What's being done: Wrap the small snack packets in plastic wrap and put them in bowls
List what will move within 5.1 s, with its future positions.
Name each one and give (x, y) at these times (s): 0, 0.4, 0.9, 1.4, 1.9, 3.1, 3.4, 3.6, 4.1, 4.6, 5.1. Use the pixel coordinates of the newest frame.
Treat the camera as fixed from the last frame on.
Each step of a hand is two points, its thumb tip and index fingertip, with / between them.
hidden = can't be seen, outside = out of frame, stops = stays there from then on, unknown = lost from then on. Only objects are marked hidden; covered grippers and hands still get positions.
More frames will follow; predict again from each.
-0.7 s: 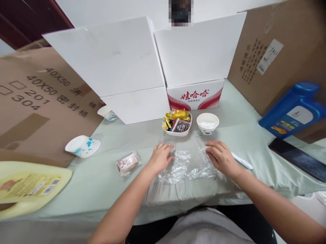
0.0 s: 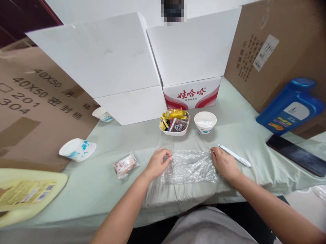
clear plastic wrap sheet: (190, 166) (195, 163) (187, 164) stops
left hand: (169, 157)/(170, 158) (174, 153)/(174, 153) (167, 151)/(167, 149) (173, 158)/(171, 151) (175, 152)/(168, 150) (165, 152)/(164, 148) (162, 150)/(159, 146) (167, 151)/(165, 147) (171, 152)/(166, 149) (162, 149)/(158, 146) (163, 152)/(163, 146)
right hand: (213, 152)/(211, 151) (217, 148)/(216, 146) (193, 167)/(188, 156) stops

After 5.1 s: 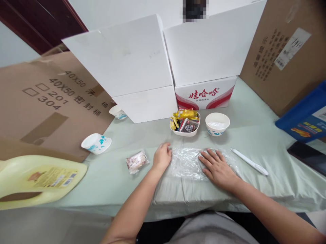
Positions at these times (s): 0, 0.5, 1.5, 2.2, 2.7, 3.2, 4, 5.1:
clear plastic wrap sheet: (197, 164) (201, 166) (200, 163) (199, 160) (207, 174) (208, 166) (201, 160) (201, 152)
left hand: (173, 151)/(173, 146) (193, 181)/(194, 161) (170, 164)/(172, 163) (191, 170)/(190, 155) (206, 190)/(205, 173) (205, 195)/(212, 185) (198, 172)/(200, 168) (192, 159)/(199, 161)
right hand: (203, 168)/(199, 158) (213, 171)/(211, 156) (235, 163)/(230, 162) (212, 176)/(208, 157) (237, 198)/(225, 188) (219, 165)/(213, 161) (198, 148)/(197, 147) (204, 161)/(199, 162)

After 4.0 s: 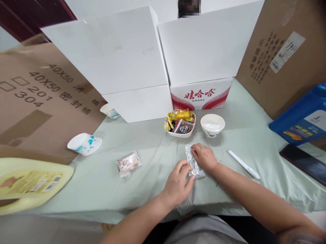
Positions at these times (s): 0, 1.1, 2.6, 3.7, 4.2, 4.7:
clear plastic wrap sheet: (195, 163) (195, 155) (195, 150) (213, 127) stops
clear plastic wrap sheet: (129, 164) (129, 164) (129, 164) (129, 164) (131, 161) (194, 163)
pink and white snack packet: (128, 163) (128, 163) (128, 163) (128, 163) (130, 161) (193, 165)
left hand: (191, 176)/(194, 171) (186, 161)/(193, 164) (191, 161)/(196, 155) (212, 148)/(213, 145) (131, 166)/(129, 155) (196, 159)/(194, 157)
right hand: (193, 150)/(191, 149) (198, 164)/(193, 165) (195, 153)/(193, 144) (200, 148)/(196, 146) (199, 148)/(198, 147) (200, 145)/(198, 145)

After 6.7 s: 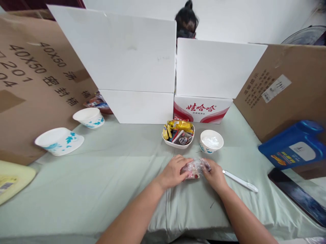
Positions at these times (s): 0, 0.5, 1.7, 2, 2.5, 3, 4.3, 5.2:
clear plastic wrap sheet: (195, 167) (196, 164) (191, 185) (191, 188) (187, 184) (187, 183) (185, 184) (192, 170)
pink and white snack packet: (192, 171) (196, 167) (194, 185) (198, 188) (165, 134) (171, 129) (169, 133) (169, 133)
yellow snack packet: (182, 125) (182, 125) (182, 125) (182, 125) (182, 125) (182, 125) (182, 125) (196, 124)
left hand: (189, 171)/(194, 161) (179, 161)/(181, 153) (196, 191)/(196, 166) (197, 197)/(200, 171) (167, 138)/(158, 129) (177, 132)/(168, 126) (179, 154)/(179, 150) (179, 178)/(179, 167)
right hand: (203, 165)/(199, 159) (210, 158)/(211, 155) (204, 176)/(201, 168) (205, 175)/(200, 175) (204, 174)/(201, 177) (204, 174)/(200, 177) (204, 175)/(200, 177) (195, 131)/(195, 124)

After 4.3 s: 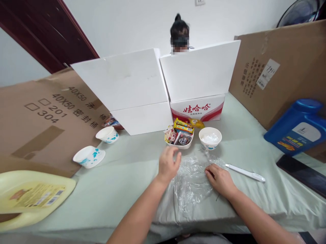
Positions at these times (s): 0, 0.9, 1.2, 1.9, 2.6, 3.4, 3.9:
clear plastic wrap sheet: (191, 180) (196, 168) (193, 165) (189, 175) (194, 191) (182, 183) (179, 181)
yellow snack packet: (197, 124) (195, 124) (196, 112) (182, 127) stops
left hand: (179, 153)/(179, 150) (185, 176)/(184, 166) (185, 175)/(184, 166) (178, 169)/(177, 167) (165, 202)/(167, 206) (157, 181)/(155, 177) (150, 179)/(148, 175)
right hand: (207, 170)/(205, 173) (195, 130)/(194, 124) (192, 117)/(196, 113) (207, 184)/(202, 175) (231, 212)/(220, 212) (207, 169)/(205, 166) (203, 163)/(205, 165)

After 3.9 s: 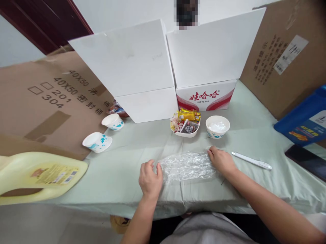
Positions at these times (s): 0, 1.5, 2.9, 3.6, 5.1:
clear plastic wrap sheet: (185, 167) (191, 163) (204, 167) (200, 168) (195, 159)
left hand: (158, 163)/(155, 160) (164, 162)/(163, 157) (208, 204)/(211, 183) (197, 181)/(203, 175) (195, 175)/(199, 165)
right hand: (209, 151)/(210, 153) (216, 154)/(216, 151) (209, 147)/(204, 143) (199, 166)/(193, 155) (197, 154)/(193, 151)

